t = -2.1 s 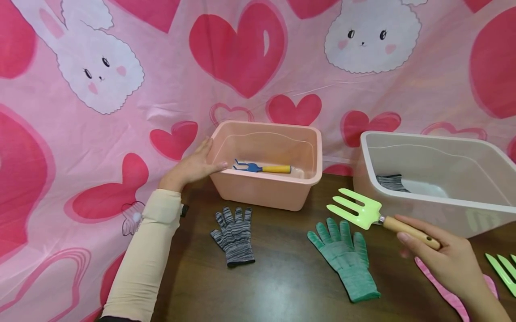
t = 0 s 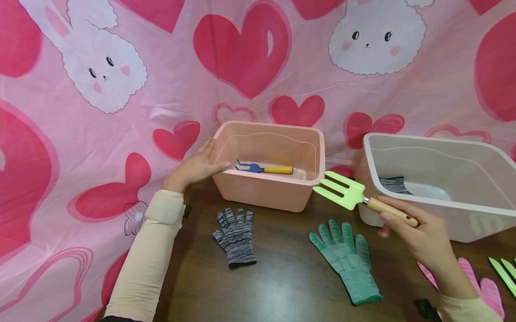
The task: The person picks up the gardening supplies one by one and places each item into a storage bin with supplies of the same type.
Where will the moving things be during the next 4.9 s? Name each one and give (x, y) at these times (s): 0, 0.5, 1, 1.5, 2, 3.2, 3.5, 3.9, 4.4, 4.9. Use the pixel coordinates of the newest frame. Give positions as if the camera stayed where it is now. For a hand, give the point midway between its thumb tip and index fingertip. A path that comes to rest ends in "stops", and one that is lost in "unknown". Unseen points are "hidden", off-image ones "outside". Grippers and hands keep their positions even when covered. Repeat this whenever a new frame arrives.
green garden fork with wooden handle: (363, 199) (360, 195) (353, 193) (343, 188) (333, 180) (308, 159) (302, 156) (297, 156) (293, 152) (287, 152)
right hand: (385, 210) (380, 205) (373, 202) (363, 196) (352, 186) (323, 161) (318, 158) (312, 157) (306, 154) (299, 153)

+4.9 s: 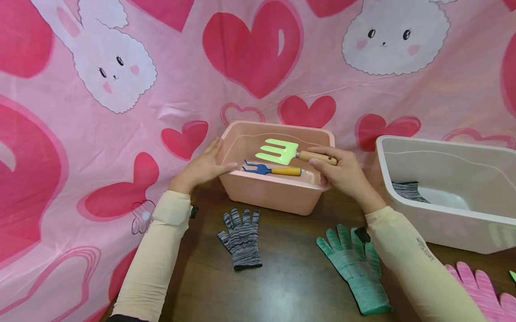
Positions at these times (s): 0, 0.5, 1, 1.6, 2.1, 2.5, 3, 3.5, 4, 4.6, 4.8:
green garden fork with wooden handle: (296, 154) (287, 151) (282, 143) (276, 140) (273, 145) (270, 142) (268, 144) (266, 148) (257, 166) hidden hidden
right hand: (309, 155) (299, 151) (291, 143) (286, 139) (282, 143) (279, 141) (275, 143) (274, 146) (270, 154) (283, 148) (290, 150)

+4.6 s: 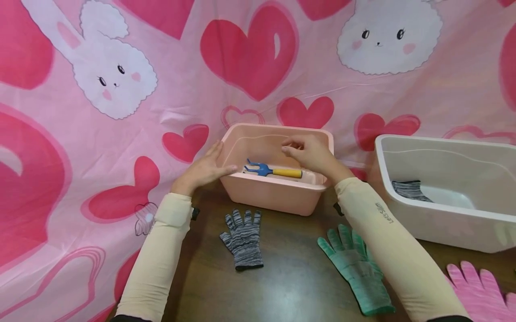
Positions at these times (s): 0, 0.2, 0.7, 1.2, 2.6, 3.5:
right hand: (280, 149) (287, 151) (323, 162) (351, 180) (423, 231) (455, 250)

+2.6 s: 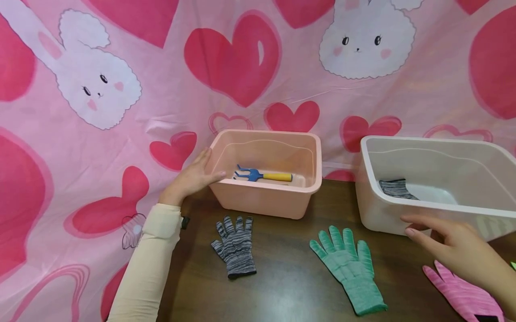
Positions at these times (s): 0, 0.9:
right hand: (408, 228) (438, 246)

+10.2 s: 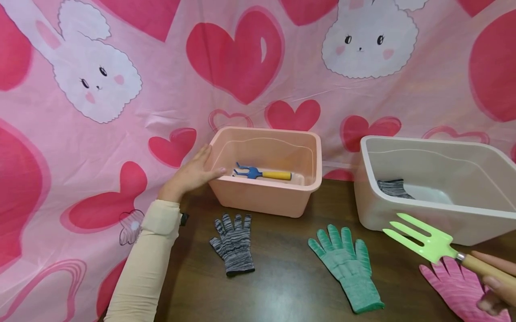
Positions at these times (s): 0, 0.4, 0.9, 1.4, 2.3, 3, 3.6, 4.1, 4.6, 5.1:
green garden fork with wooden handle: (453, 253) (438, 246) (427, 236) (418, 227) (398, 208) (375, 199) (360, 192) (348, 187) (340, 181) (328, 176)
right hand: (489, 269) (469, 254) (460, 246) (449, 236) (425, 219) (397, 208) (381, 201) (368, 195) (358, 189) (345, 183)

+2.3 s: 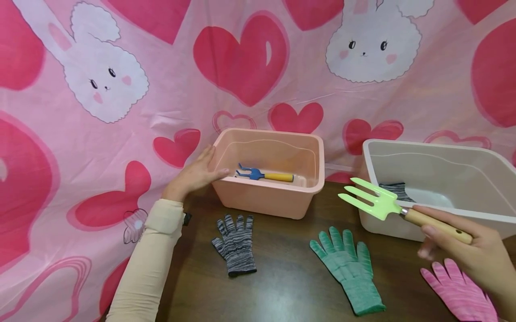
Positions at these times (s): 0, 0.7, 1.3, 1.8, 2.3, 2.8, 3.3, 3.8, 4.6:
green garden fork with wooden handle: (400, 210) (378, 201) (363, 194) (350, 189) (343, 183) (331, 178) (323, 169) (311, 164) (297, 158)
right hand: (426, 222) (400, 210) (383, 203) (370, 198) (360, 191) (348, 185) (338, 175) (326, 169) (309, 159)

